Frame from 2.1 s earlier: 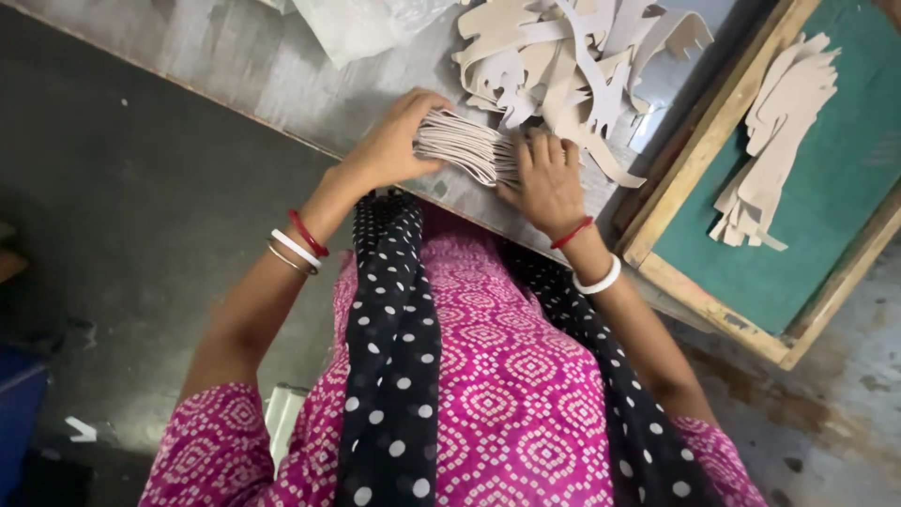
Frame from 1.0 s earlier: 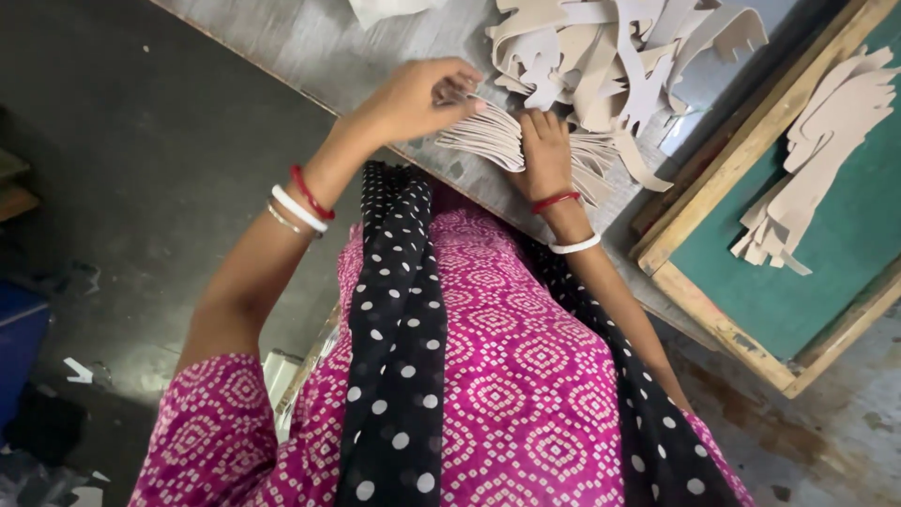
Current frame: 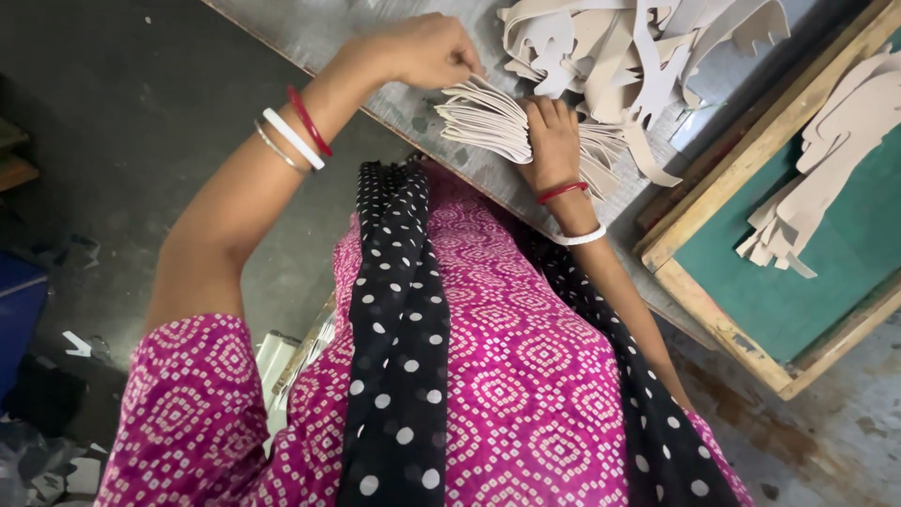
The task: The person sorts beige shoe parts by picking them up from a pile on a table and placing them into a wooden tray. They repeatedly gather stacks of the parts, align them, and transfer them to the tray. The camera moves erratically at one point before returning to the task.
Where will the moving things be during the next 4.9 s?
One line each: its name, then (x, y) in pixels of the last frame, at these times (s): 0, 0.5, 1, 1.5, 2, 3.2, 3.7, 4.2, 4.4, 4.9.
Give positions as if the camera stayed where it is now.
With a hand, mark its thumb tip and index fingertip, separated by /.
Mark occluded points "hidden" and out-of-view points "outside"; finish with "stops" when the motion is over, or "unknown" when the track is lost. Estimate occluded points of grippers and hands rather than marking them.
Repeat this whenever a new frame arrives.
thick aligned stack of beige shoe parts: (524, 135) (524, 123) (529, 116) (529, 106) (519, 102) (527, 91) (521, 101) (550, 109) (569, 125) outside
left hand: (466, 80)/(475, 76) (474, 120)/(487, 74) (502, 135)/(509, 67) (490, 124)/(515, 66) (503, 124)/(495, 65) (488, 106)/(477, 43) (486, 126)/(500, 52) (485, 115)/(514, 77) (500, 124)/(545, 88) unknown
right hand: (515, 145)/(518, 99) (508, 140)/(530, 85) (500, 126)/(534, 71) (491, 108)/(528, 67) (499, 121)/(518, 87) (499, 115)/(514, 81) (504, 118)/(516, 85) (568, 141)/(585, 94) (601, 166)/(618, 110) outside

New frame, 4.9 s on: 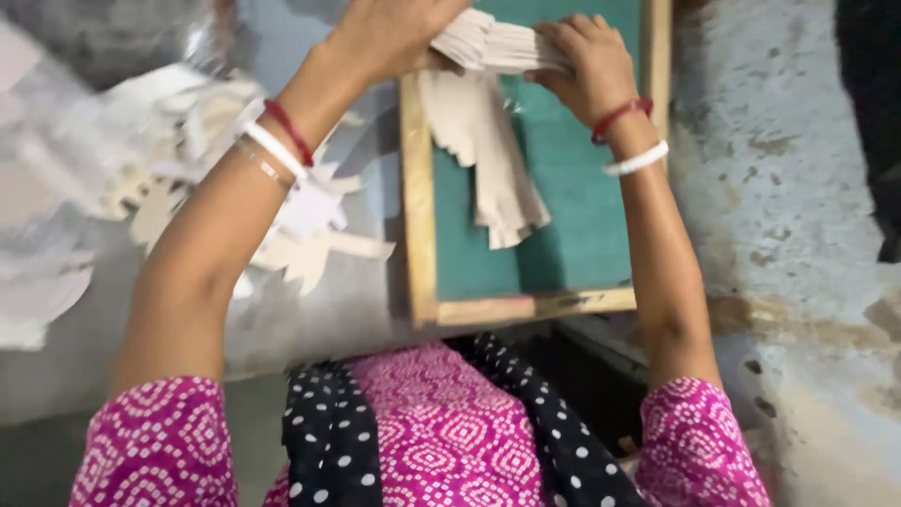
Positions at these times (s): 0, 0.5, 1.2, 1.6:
thick aligned stack of beige shoe parts: (504, 48) outside outside outside
right hand: (530, 78)/(538, 27) (561, 11)/outside outside outside

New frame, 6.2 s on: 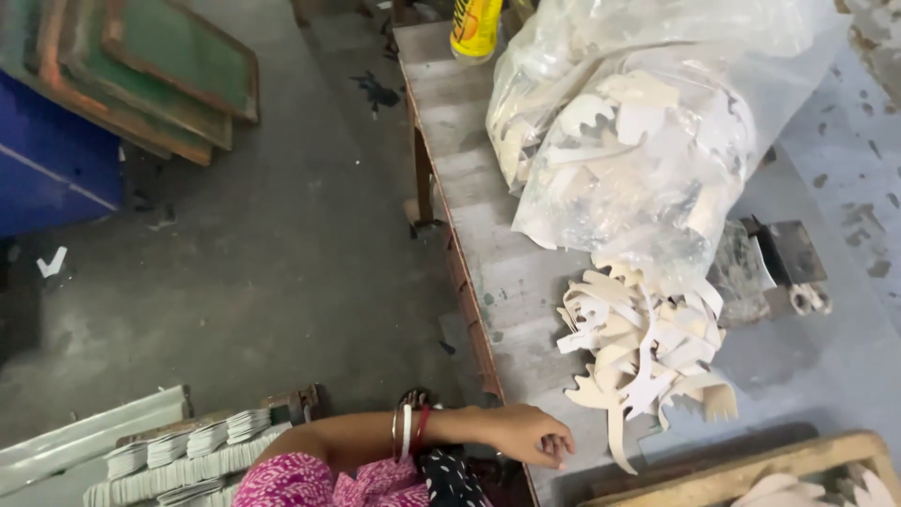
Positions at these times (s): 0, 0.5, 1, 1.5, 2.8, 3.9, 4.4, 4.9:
loose fanned stack of beige shoe parts: (781, 493) outside outside outside (518, 329) (500, 277) (521, 300) (539, 305)
left hand: (559, 472)/(567, 455) outside/(706, 490) outside outside (499, 355)/(515, 340) (479, 317)/(493, 301) (503, 338)/(507, 316) (504, 350)/(519, 320)

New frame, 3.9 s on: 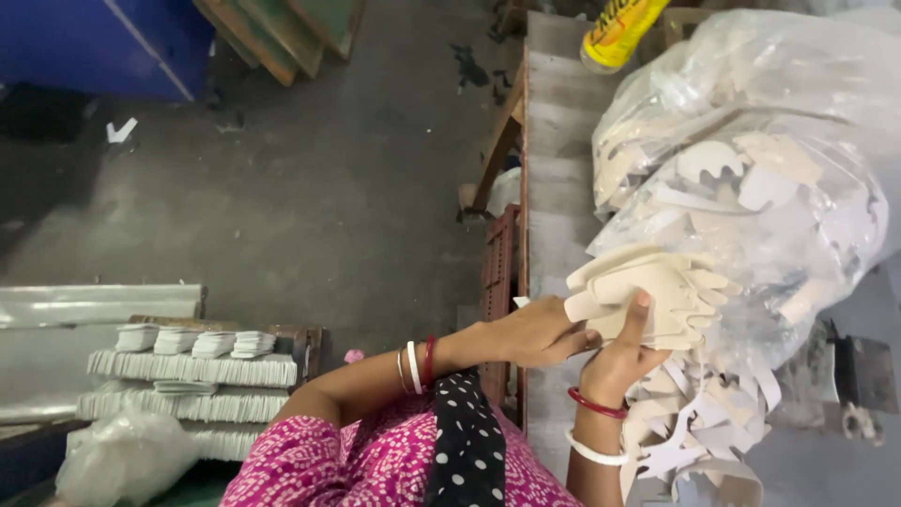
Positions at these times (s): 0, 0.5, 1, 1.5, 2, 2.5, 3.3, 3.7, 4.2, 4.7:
loose fanned stack of beige shoe parts: (619, 303) (636, 333) (659, 347) (645, 354) (432, 275) (425, 139) outside outside outside outside
left hand: (594, 340)/(603, 325) (613, 369)/(616, 345) (629, 388)/(650, 361) (614, 381)/(618, 371) (424, 301)/(411, 304) (427, 160)/(416, 174) outside outside outside outside
right hand: (642, 297)/(658, 282) (667, 334)/(692, 328) (664, 374)/(676, 362) (693, 401)/(712, 381) (474, 274)/(478, 249) (436, 131)/(442, 117) outside outside outside outside

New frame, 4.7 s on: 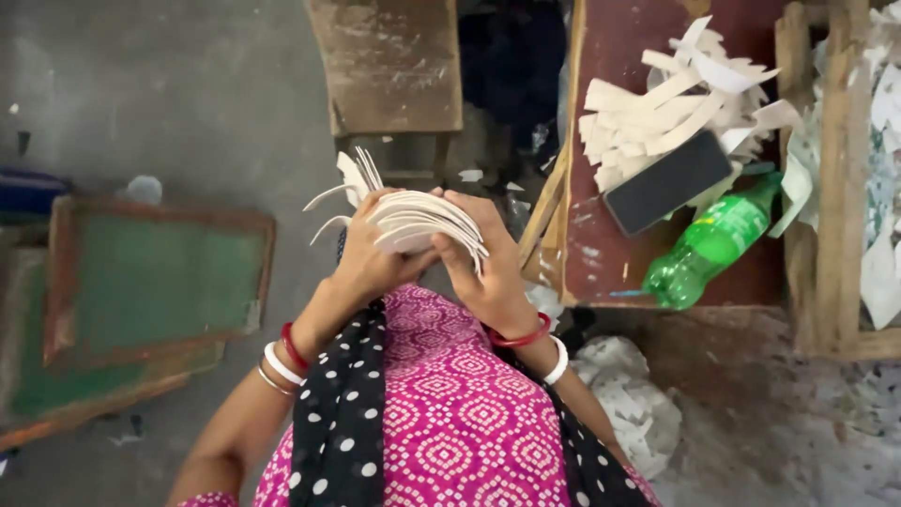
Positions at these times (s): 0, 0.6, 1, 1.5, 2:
loose fanned stack of beige shoe parts: (397, 214) (370, 207) (334, 226) (343, 230) (352, 231)
left hand: (442, 247)/(441, 220) (418, 222)/(395, 200) (370, 224)/(344, 237) (370, 211)/(357, 237) (377, 214)/(366, 233)
right hand: (436, 240)/(446, 202) (514, 179)/(556, 119) (551, 167)/(584, 115) (575, 172)/(616, 117) (566, 183)/(625, 128)

